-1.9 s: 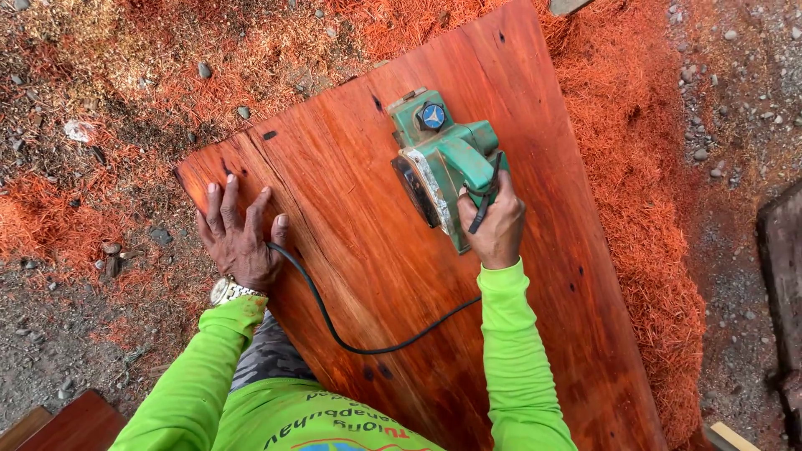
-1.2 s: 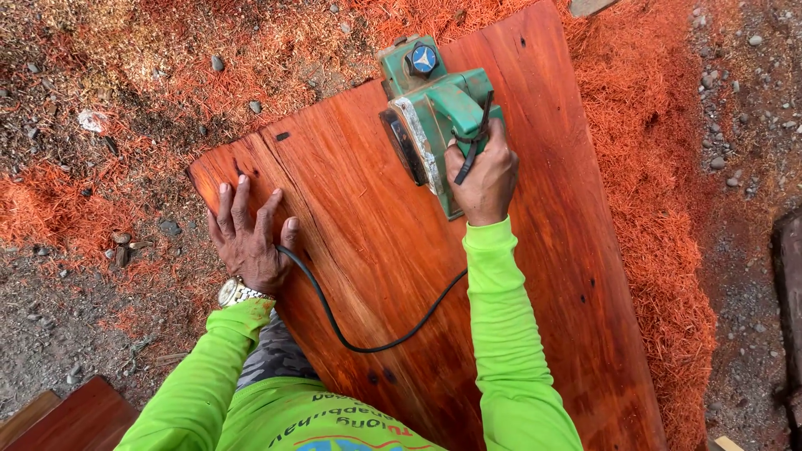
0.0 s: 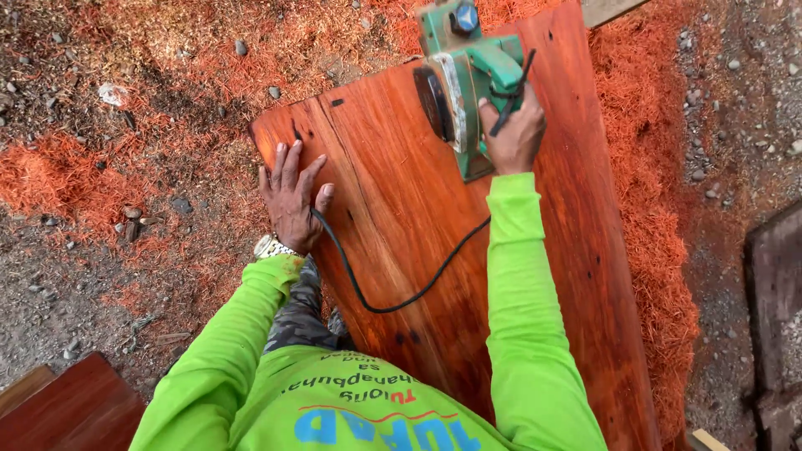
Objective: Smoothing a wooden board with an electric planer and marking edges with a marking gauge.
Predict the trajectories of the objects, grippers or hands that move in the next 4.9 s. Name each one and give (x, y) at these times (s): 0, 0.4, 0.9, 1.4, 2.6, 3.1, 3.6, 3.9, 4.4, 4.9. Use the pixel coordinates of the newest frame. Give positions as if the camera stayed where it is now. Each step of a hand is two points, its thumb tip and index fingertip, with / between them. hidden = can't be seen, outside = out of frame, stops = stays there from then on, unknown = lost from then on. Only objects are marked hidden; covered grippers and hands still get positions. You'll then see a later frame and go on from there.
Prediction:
green electric planer: (471, 88) (524, 291) (542, 369) (539, 333) (508, 251) (493, 216) (484, 191) (475, 172) (463, 144) (459, 128)
black power cord: (380, 311) (413, 385) (437, 397) (435, 400) (437, 412) (440, 402) (441, 392) (439, 385) (438, 332) (427, 310)
left hand: (334, 187)/(322, 158) (369, 274)/(369, 249) (393, 287)/(388, 261) (390, 285)/(389, 261) (389, 283)/(391, 259) (389, 282)/(390, 261) (390, 282)/(391, 260) (388, 281)/(390, 257) (316, 163)/(322, 150) (301, 124)/(336, 102)
right hand: (486, 103)/(506, 89) (537, 313)/(551, 314) (550, 398)/(567, 396) (547, 360)/(564, 359) (512, 281)/(525, 279) (500, 244)/(509, 235) (492, 217)/(500, 207) (486, 193)/(494, 185) (477, 169)/(483, 161) (474, 149)/(481, 145)

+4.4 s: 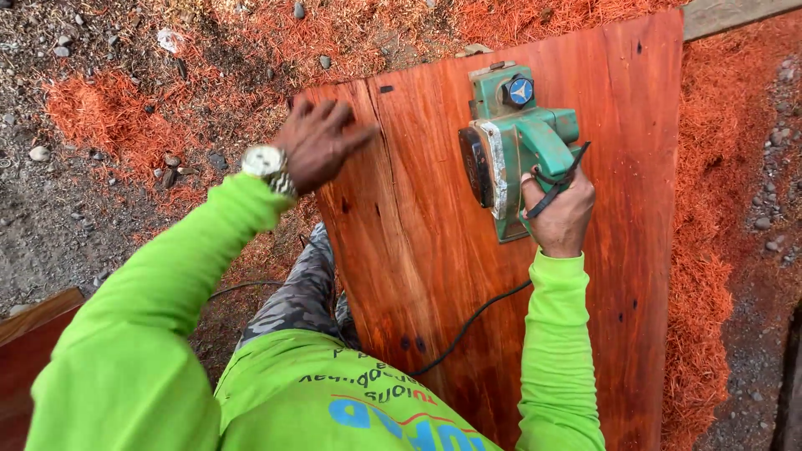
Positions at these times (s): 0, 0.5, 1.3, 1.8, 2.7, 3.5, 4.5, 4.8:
green electric planer: (519, 150) (519, 131) (517, 106) (517, 90) (510, 58) (508, 33) (491, 188) (461, 349)
black power cord: (451, 346) (445, 321) (441, 303) (438, 292) (432, 273) (420, 264) (403, 332) (345, 398)
left hand: (357, 143)/(365, 130) (348, 99)/(389, 81) (339, 92)/(372, 78) (244, 49)/(230, 50) (380, 87)/(371, 40) (308, 20)/outside (355, 325)/(351, 341) (266, 351)/(265, 347)
right hand: (529, 180)/(538, 173) (531, 158)/(539, 155) (532, 134)/(539, 134) (531, 115)/(537, 115) (523, 77)/(532, 78) (523, 48)/(533, 44) (508, 160)/(524, 162) (470, 372)/(479, 361)

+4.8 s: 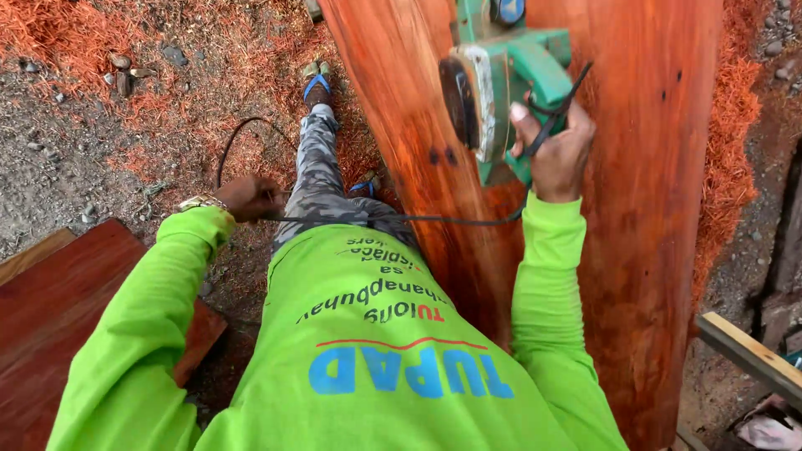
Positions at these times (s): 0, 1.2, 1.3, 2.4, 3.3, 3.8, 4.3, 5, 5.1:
green electric planer: (505, 90) (452, 261) (443, 252) (409, 159) (369, 68) (339, 3) outside outside outside
black power cord: (376, 219) (327, 286) (327, 279) (318, 246) (275, 213) (295, 217) (295, 183) (264, 170) (257, 171)
left hand: (280, 212)/(277, 210) (305, 260)/(300, 257) (304, 254)/(301, 253) (289, 246)/(284, 243) (282, 230)/(279, 229) (282, 225)/(283, 224) (281, 217)/(274, 224) (252, 253)/(243, 259) (245, 254)/(234, 261)
right hand: (519, 111)/(527, 103) (444, 300)/(461, 288) (436, 291)/(454, 277) (404, 189)/(423, 183) (368, 93)/(380, 91) (332, 25)/(348, 13) outside outside outside

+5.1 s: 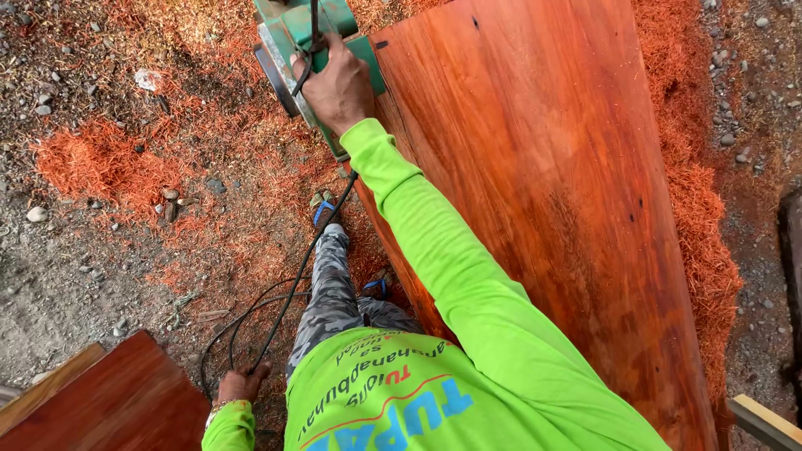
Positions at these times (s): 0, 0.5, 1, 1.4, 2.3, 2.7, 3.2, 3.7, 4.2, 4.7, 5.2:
green electric planer: (313, 60) (392, 163) (509, 377) (515, 391) (495, 346) (487, 321) (471, 291) (457, 261) (440, 231) (424, 207) (408, 176)
black power cord: (291, 296) (303, 317) (369, 369) (381, 379) (365, 379) (365, 367) (364, 361) (366, 357) (364, 352) (354, 353) (357, 346)
left hand: (271, 364)/(259, 370) (256, 350)/(252, 351) (321, 348)/(319, 343) (328, 353)/(326, 345) (313, 359)/(312, 351) (309, 335)/(306, 333) (287, 324)/(283, 319) (289, 328)/(290, 320) (288, 323)/(289, 315) (317, 319)/(315, 311) (328, 333)/(321, 322)
right hand: (300, 56)/(309, 55) (381, 186)/(389, 176) (510, 416)/(521, 408) (513, 429)/(522, 424) (493, 373)/(506, 372) (485, 347)/(496, 341) (469, 315)/(480, 307) (455, 282)/(462, 282) (438, 252)/(446, 251) (424, 226)/(431, 226) (407, 190)/(415, 192)

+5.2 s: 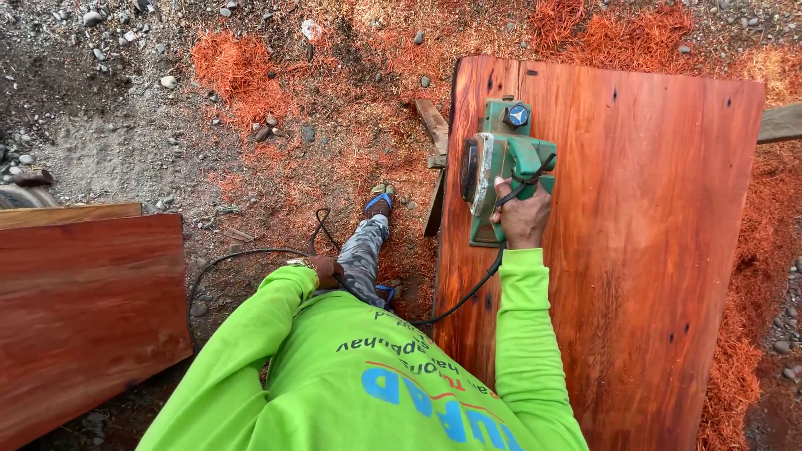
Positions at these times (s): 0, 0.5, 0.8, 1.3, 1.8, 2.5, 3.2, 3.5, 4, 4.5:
green electric planer: (508, 169) (515, 144) (519, 127) (520, 74) (522, 84) (517, 416) (531, 413) (534, 389) (538, 350) (543, 313)
black power cord: (370, 303) (385, 298) (402, 285) (408, 246) (398, 211) (433, 389) (437, 407) (432, 391) (435, 375) (442, 353)
left hand: (341, 288)/(338, 277) (344, 280)/(346, 262) (341, 275)/(347, 263) (335, 265)/(340, 254) (303, 253)/(291, 254) (440, 297)/(451, 267) (442, 306)/(470, 289) (443, 305)/(469, 289) (447, 270)/(459, 241) (453, 231)/(461, 194)
right hand: (500, 181)/(505, 186) (508, 153)/(512, 159) (512, 135)/(515, 142) (518, 73)/(522, 80) (524, 68)/(534, 60) outside (516, 443)/(525, 446) (518, 416)/(529, 420) (523, 372)/(534, 378) (526, 336)/(537, 341)

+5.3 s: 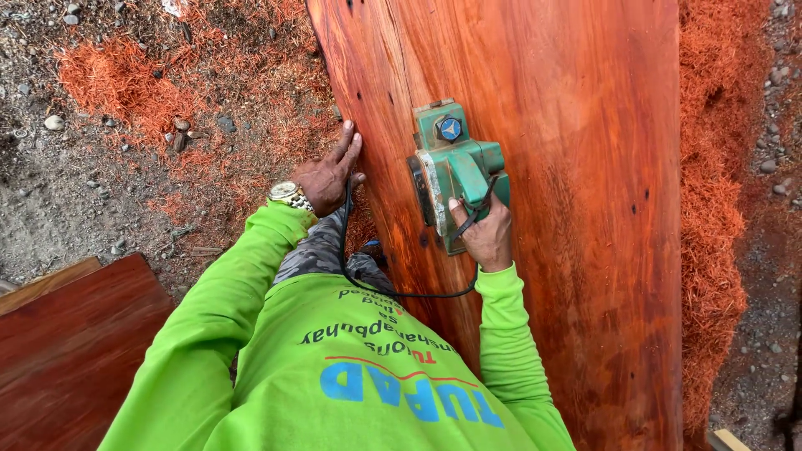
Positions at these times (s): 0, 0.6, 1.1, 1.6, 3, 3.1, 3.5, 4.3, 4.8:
green electric planer: (457, 174) (441, 128) (430, 87) (420, 45) outside outside (501, 242) (527, 323) (524, 277)
black power cord: (376, 291) (378, 276) (374, 263) (374, 246) (388, 232) (384, 242) (404, 319) (452, 358) (445, 308)
left hand: (361, 179)/(356, 136) (363, 179)/(358, 139) (361, 180)/(357, 137) (360, 177)/(357, 137) (354, 171)/(357, 139) (353, 169)/(357, 137) (391, 223)/(392, 189) (418, 272)/(436, 240) (403, 207)/(406, 155)
right hand: (448, 200)/(461, 201) (438, 154)/(449, 157) (430, 112)/(437, 114) (419, 67)/(427, 74) outside (408, 33)/(420, 28) (496, 277)/(514, 266) (526, 362)/(542, 362) (519, 311)/(536, 307)

